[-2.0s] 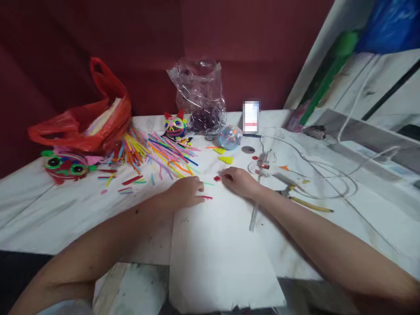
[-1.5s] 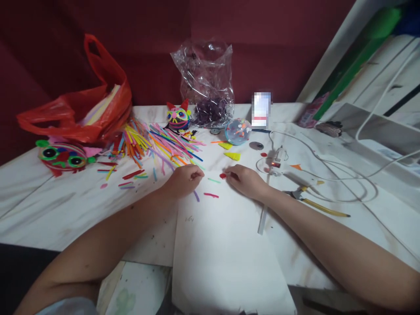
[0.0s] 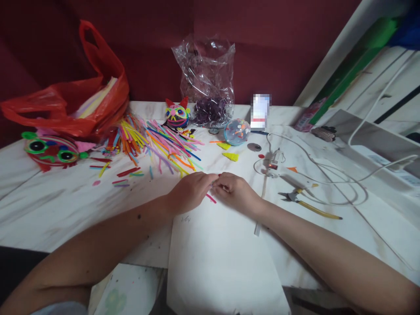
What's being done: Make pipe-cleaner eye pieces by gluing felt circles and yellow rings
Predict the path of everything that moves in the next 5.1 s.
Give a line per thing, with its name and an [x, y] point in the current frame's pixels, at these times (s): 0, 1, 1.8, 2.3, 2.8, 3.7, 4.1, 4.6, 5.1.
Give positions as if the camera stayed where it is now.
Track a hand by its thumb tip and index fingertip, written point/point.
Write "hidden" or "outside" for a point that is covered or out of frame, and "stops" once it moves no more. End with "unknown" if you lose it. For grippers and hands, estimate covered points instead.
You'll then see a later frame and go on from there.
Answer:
short purple pipe cleaner: hidden [216, 183] [217, 187] [216, 186] [227, 176] [226, 172] [228, 177] [224, 179] [224, 176]
left hand: [208, 184]/[216, 180] [214, 190]/[209, 195] [212, 185]/[210, 191] [215, 185]/[210, 187] [215, 190]/[213, 197] [213, 199]/[213, 206] stops
right hand: [216, 187]/[213, 191] [218, 184]/[222, 191] [221, 185]/[220, 193] [215, 184]/[216, 190] [230, 172]/[232, 180] [235, 173]/[229, 172] [234, 177]/[224, 175] [231, 178]/[224, 178] [229, 178]/[224, 176]

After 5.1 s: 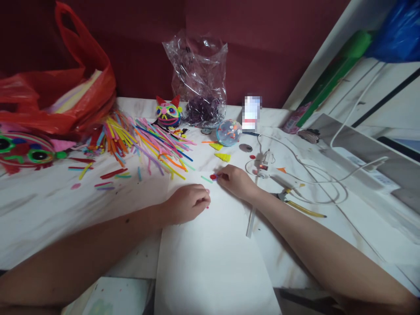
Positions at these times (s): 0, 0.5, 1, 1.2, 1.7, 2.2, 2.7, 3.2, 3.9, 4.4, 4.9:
white hot glue gun: [262, 163] [262, 163] [262, 163] [262, 163] [262, 163] [262, 163] [284, 159] [282, 157] [248, 173] [246, 175] [245, 177]
white paper sheet: [211, 246] [211, 246] [211, 242] [206, 245] [209, 244] [207, 235] stops
short light pink pipe cleaner: hidden [205, 191] [212, 198] [212, 198] [212, 198] [212, 198] [212, 198] [212, 198] hidden hidden hidden
left hand: [206, 202]/[207, 209] [204, 189]/[206, 194] [206, 295]/[231, 231] [194, 304]/[229, 237] [199, 306]/[233, 254] [218, 215]/[226, 211] [204, 182]/[206, 184] [213, 185]/[212, 190] [215, 202]/[210, 204] stops
right hand: [221, 179]/[216, 177] [224, 178]/[216, 175] [253, 148]/[247, 150] [238, 166]/[234, 170] [264, 173]/[258, 176] [279, 169]/[277, 165] [283, 169]/[282, 168] [277, 171]/[265, 172] [249, 183]/[248, 196] [249, 187]/[246, 197] [248, 189]/[246, 198]

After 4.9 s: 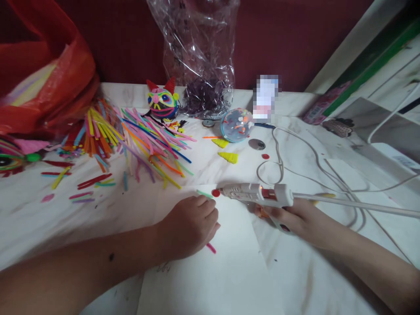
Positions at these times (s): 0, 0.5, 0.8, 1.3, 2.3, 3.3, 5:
white hot glue gun: [260, 194] [260, 194] [260, 194] [259, 195] [258, 196] [271, 201] [278, 205]
right hand: [262, 207]/[257, 215] [262, 207]/[260, 216] [262, 208]/[259, 216] [262, 208]/[260, 217] [262, 209]/[264, 219] [272, 213]/[271, 224] [277, 216]/[272, 226]

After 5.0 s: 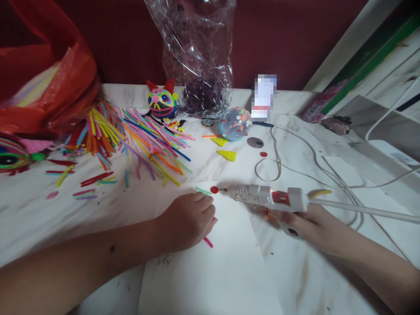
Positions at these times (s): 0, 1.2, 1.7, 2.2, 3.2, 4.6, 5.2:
white hot glue gun: [270, 198] [261, 203] [261, 203] [261, 203] [269, 194] [278, 167] [278, 167]
short magenta pipe cleaner: [209, 242] [209, 242] [209, 242] [209, 242] [209, 242] [211, 217] [215, 206]
left hand: [215, 217]/[208, 219] [215, 218]/[208, 219] [215, 218]/[208, 219] [215, 218]/[208, 220] [215, 218]/[208, 219] [207, 194]/[203, 206] [216, 213]/[211, 219]
right hand: [273, 211]/[268, 220] [264, 218]/[261, 221] [264, 219]/[262, 224] [265, 220]/[263, 225] [273, 209]/[264, 217] [213, 222]/[213, 226] [224, 212]/[217, 211]

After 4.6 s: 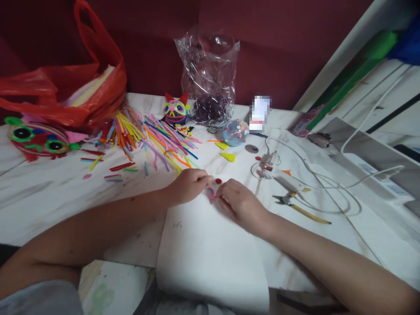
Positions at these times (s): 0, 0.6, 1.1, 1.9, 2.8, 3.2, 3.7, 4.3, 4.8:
short purple pipe cleaner: [210, 193] [210, 193] [210, 193] [210, 193] [210, 193] [210, 193] [208, 193] [221, 179] [220, 180]
short magenta pipe cleaner: [214, 197] [218, 188] [222, 183] [230, 182] [222, 193] [217, 211] stops
left hand: [212, 178]/[208, 189] [218, 192]/[214, 197] [220, 191]/[217, 196] [210, 182]/[209, 188] [204, 182]/[206, 187] [203, 182]/[205, 186] [196, 184]/[203, 183] [202, 185]/[205, 189] [204, 185]/[205, 189]
right hand: [216, 199]/[216, 203] [225, 191]/[219, 192] [220, 182]/[222, 187] [231, 181]/[233, 189] [225, 193]/[227, 199] [215, 192]/[214, 197] [214, 189]/[214, 195] [224, 179]/[223, 180] [222, 183]/[217, 183]

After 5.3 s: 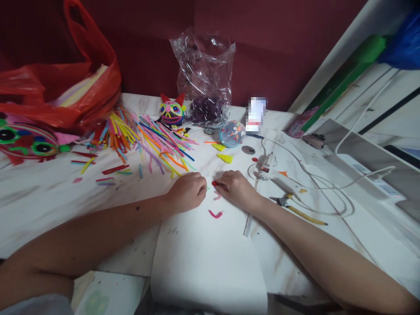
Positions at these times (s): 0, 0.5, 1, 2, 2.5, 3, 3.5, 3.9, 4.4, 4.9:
short mint green pipe cleaner: [209, 189] [209, 184] [209, 180] [209, 181] hidden hidden hidden hidden hidden hidden
left hand: [202, 188]/[203, 192] [209, 185]/[212, 180] [211, 183]/[214, 183] [211, 185]/[212, 181] [204, 177]/[208, 176] [205, 177]/[209, 176] [206, 178]/[210, 179] [207, 179]/[211, 181] stops
right hand: [218, 186]/[219, 191] [219, 185]/[215, 189] [221, 185]/[214, 185] [222, 184]/[215, 185] [223, 186]/[213, 184] [217, 186]/[216, 186] [224, 182]/[220, 183] [219, 193]/[214, 191] stops

